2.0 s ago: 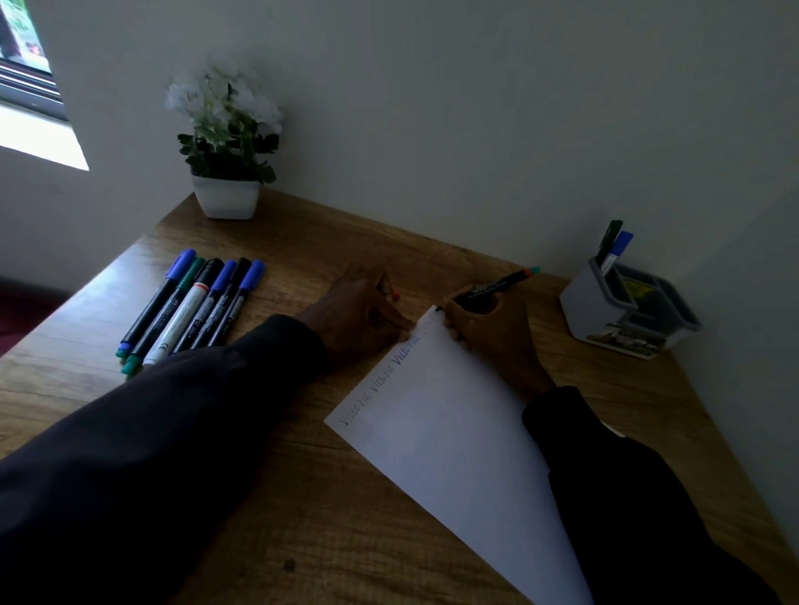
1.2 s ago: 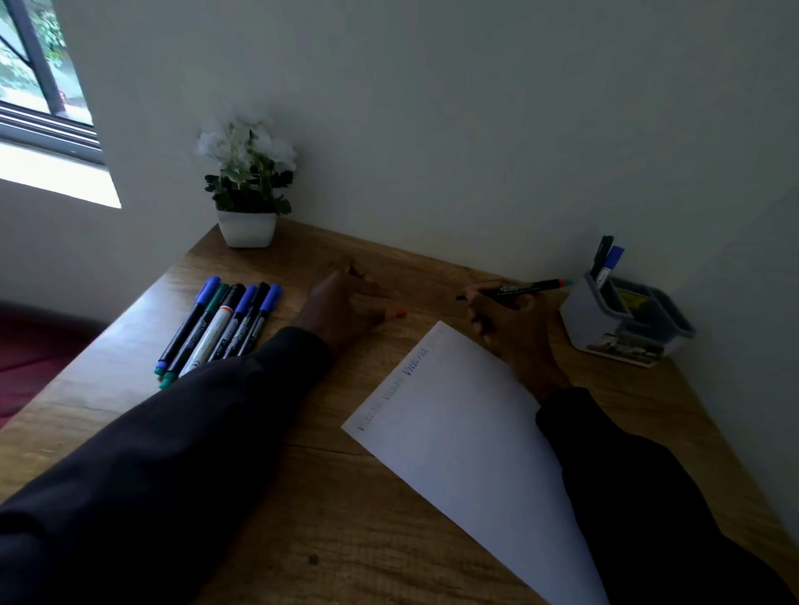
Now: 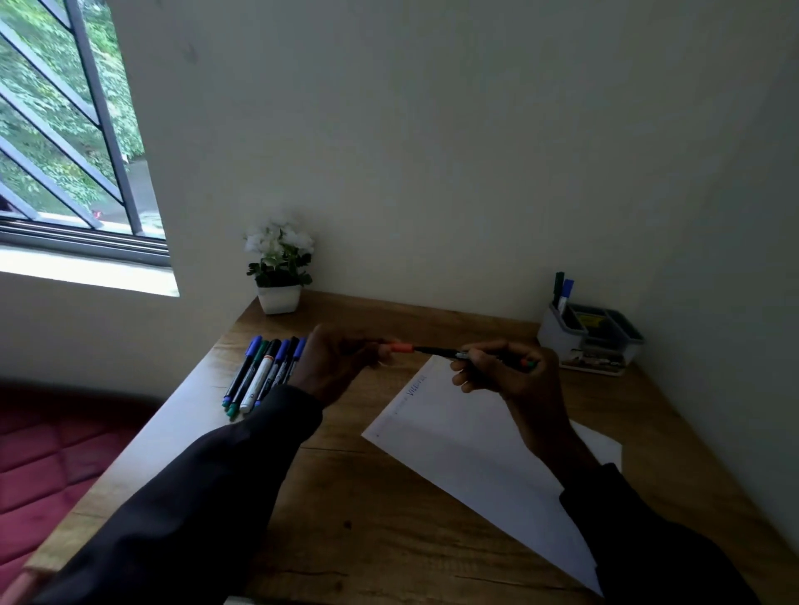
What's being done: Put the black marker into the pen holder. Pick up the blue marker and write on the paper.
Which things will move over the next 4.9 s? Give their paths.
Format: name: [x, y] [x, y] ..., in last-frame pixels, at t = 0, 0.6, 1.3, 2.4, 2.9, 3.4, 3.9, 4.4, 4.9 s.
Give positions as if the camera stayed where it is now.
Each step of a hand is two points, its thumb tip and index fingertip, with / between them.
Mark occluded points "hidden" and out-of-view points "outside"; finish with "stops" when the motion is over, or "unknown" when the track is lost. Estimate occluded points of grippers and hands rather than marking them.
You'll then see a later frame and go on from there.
black marker with red trim: [474, 357] [468, 363] [469, 369] [592, 289] [570, 307] stops
red marker cap: [398, 348] [399, 352] [425, 352] [605, 271] [576, 291] [574, 294] stops
left hand: [388, 352]/[395, 344] [401, 356]/[409, 345] [430, 356]/[438, 348] [476, 318]/[478, 309] [464, 320]/[468, 315] [444, 319]/[449, 317] [391, 337]/[396, 333] [289, 356]/[294, 350] [254, 370]/[260, 361]
right hand: [474, 353]/[465, 350] [469, 367]/[470, 358] [459, 371]/[460, 365] [582, 303]/[593, 302] [567, 322]/[579, 314] [575, 305]/[575, 305] [459, 351]/[461, 353] [356, 371]/[360, 371] [290, 367]/[289, 363]

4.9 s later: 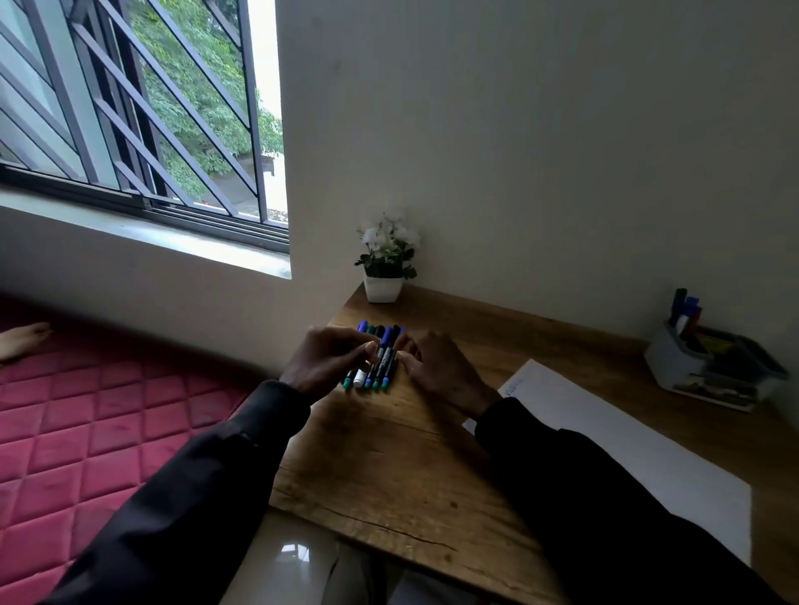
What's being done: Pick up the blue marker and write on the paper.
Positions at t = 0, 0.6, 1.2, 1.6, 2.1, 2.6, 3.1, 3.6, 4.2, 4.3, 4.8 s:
black marker with blue trim: [392, 362] [410, 371] [469, 349] [562, 352] [594, 360] [607, 385] [558, 414] [547, 417] [545, 425] stops
blue marker cap: [401, 341] [419, 339] [439, 336] [516, 354] [541, 357] [485, 371] [477, 372] [470, 368] stops
left hand: [373, 349]/[377, 342] [381, 350]/[387, 344] [435, 347]/[441, 319] [511, 355]/[512, 348] [530, 353]/[534, 353] [484, 365]/[481, 364] [471, 364]/[470, 358] [471, 410]/[477, 401] stops
right hand: [396, 352]/[395, 348] [399, 357]/[404, 354] [465, 350]/[459, 337] [559, 343]/[547, 349] [583, 349]/[550, 354] [569, 386]/[555, 383] [505, 412]/[508, 421] [494, 422]/[500, 422] [496, 426]/[497, 424] [490, 426]/[492, 427] [496, 430]/[501, 428]

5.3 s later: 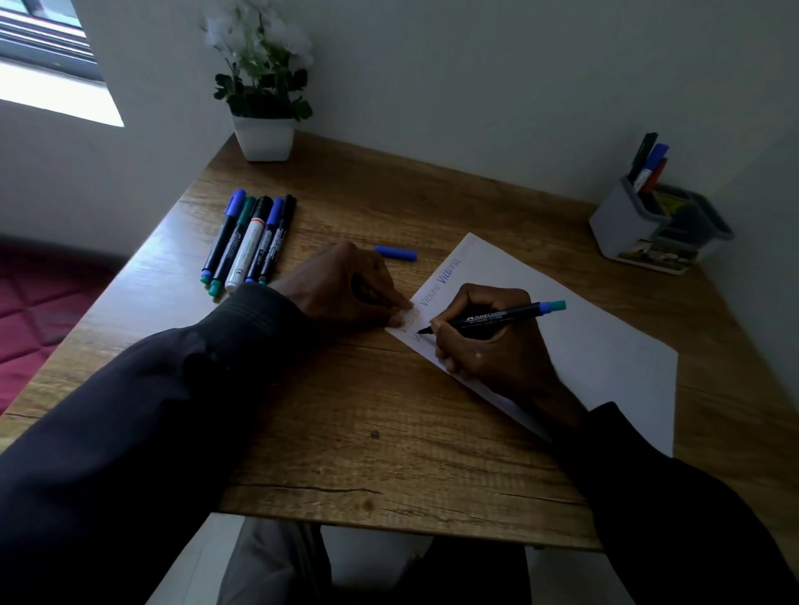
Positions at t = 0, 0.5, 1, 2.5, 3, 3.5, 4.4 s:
black marker with blue trim: [493, 318] [495, 315] [495, 313] [500, 308] [502, 307] [528, 296] [555, 281]
right hand: [432, 322]/[436, 323] [433, 317]/[439, 322] [431, 316]/[436, 324] [447, 309]/[450, 317] [449, 308]/[452, 317] [468, 290]/[466, 299] [503, 259]/[494, 258]

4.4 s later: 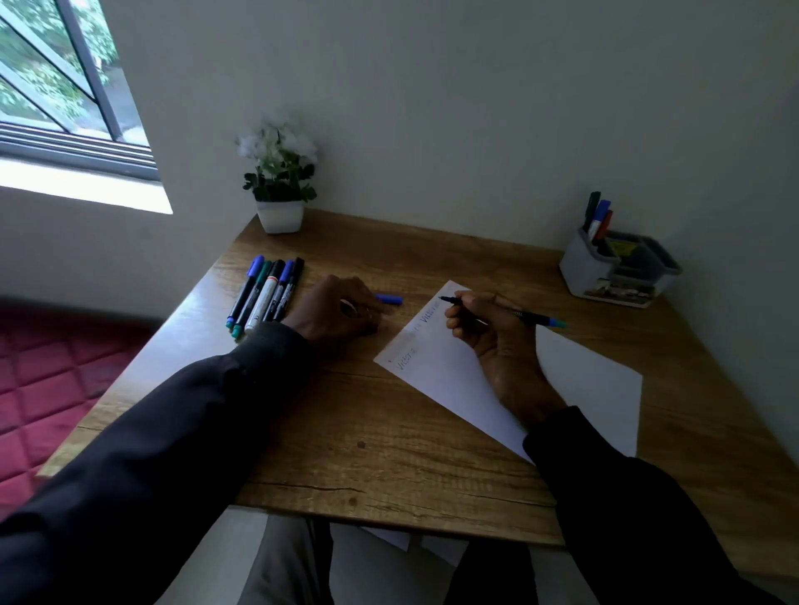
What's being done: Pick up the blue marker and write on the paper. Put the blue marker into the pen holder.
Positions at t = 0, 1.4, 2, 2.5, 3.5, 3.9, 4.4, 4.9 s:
black marker with blue trim: [506, 313] [507, 283] [488, 300] [490, 298] [629, 213] [607, 230] stops
blue marker cap: [388, 299] [419, 271] [435, 288] [451, 279] [643, 192] [612, 214] stops
left hand: [379, 323]/[389, 309] [413, 277]/[426, 257] [432, 293]/[443, 281] [453, 287]/[463, 271] [482, 249]/[482, 249] [472, 251]/[471, 248] [459, 253]/[461, 249] [449, 253]/[453, 247]
right hand: [463, 298]/[455, 298] [506, 280]/[496, 276] [485, 296]/[480, 293] [488, 305]/[484, 289] [619, 228]/[629, 230] [597, 248]/[606, 250] [597, 247]/[614, 245] [566, 246]/[573, 242]

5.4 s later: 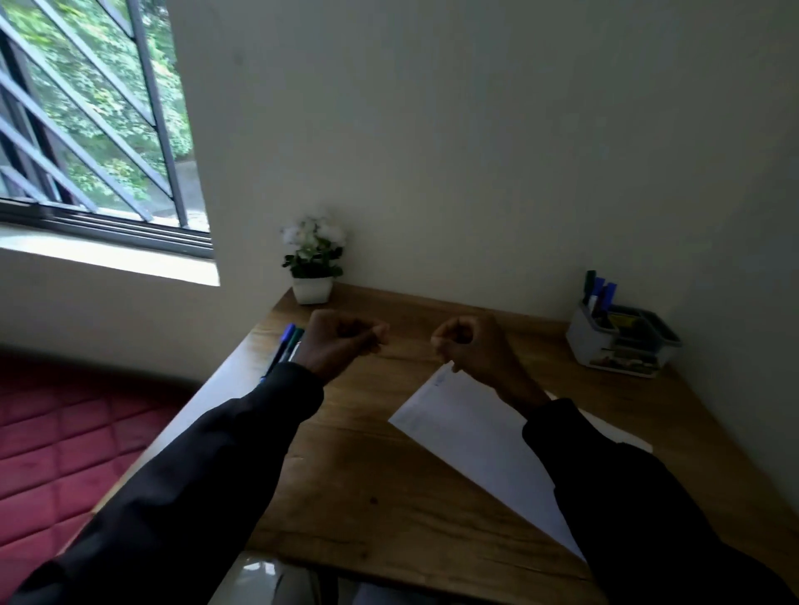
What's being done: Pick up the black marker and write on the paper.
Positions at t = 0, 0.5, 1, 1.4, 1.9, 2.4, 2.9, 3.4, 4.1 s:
black marker with green end: [313, 357] [313, 357] [323, 371] [372, 353] [413, 352] [468, 347] [490, 360] [498, 363] [482, 390]
black marker cap: [322, 336] [322, 336] [334, 350] [366, 336] [379, 350] [431, 354] [453, 363] [417, 359] hidden
left hand: [384, 327]/[384, 332] [285, 338]/[287, 335] [283, 340]/[284, 336] [318, 340]/[320, 337] [360, 341]/[360, 313] [423, 362]/[429, 360] [444, 364]/[451, 369] [416, 356]/[417, 353] [414, 359]/[420, 352]
right hand: [437, 341]/[438, 342] [332, 355]/[334, 352] [312, 360]/[322, 359] [368, 370]/[376, 356] [422, 346]/[418, 343] [472, 338]/[472, 335] [471, 351]/[454, 357] [461, 365]/[451, 369] [440, 396]/[440, 396]

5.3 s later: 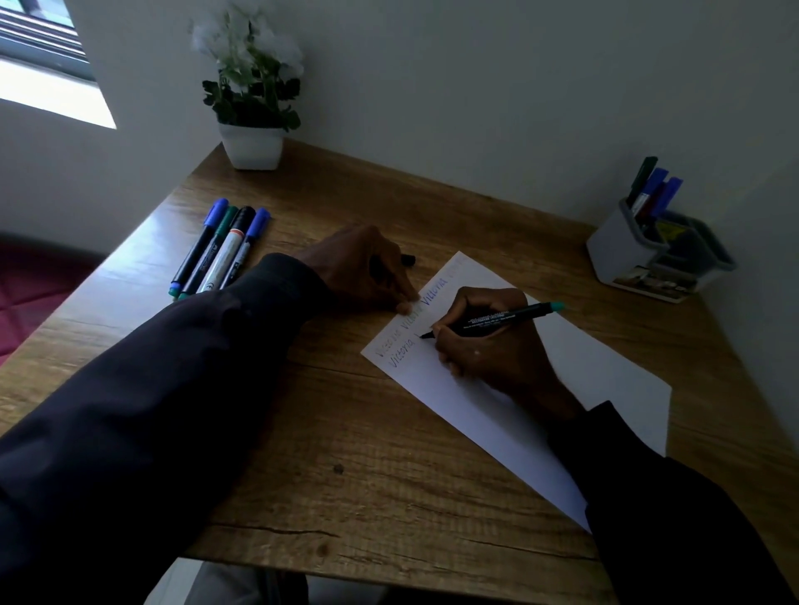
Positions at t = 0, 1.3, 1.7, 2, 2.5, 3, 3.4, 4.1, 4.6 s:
black marker with green end: [493, 321] [496, 316] [495, 315] [494, 315] [498, 314] [495, 311] [499, 309] [521, 294] [545, 262]
left hand: [406, 301]/[415, 293] [405, 300]/[415, 293] [405, 301]/[415, 292] [405, 300]/[417, 293] [406, 299]/[417, 291] [406, 301]/[418, 292] [406, 302]/[416, 293] [399, 248]/[397, 229] [393, 243]/[399, 241]
right hand: [432, 325]/[436, 330] [435, 315]/[440, 321] [434, 313]/[440, 319] [435, 313]/[440, 318] [438, 313]/[444, 317] [440, 308]/[443, 313] [442, 308]/[444, 313] [465, 287]/[459, 288] [524, 251]/[498, 262]

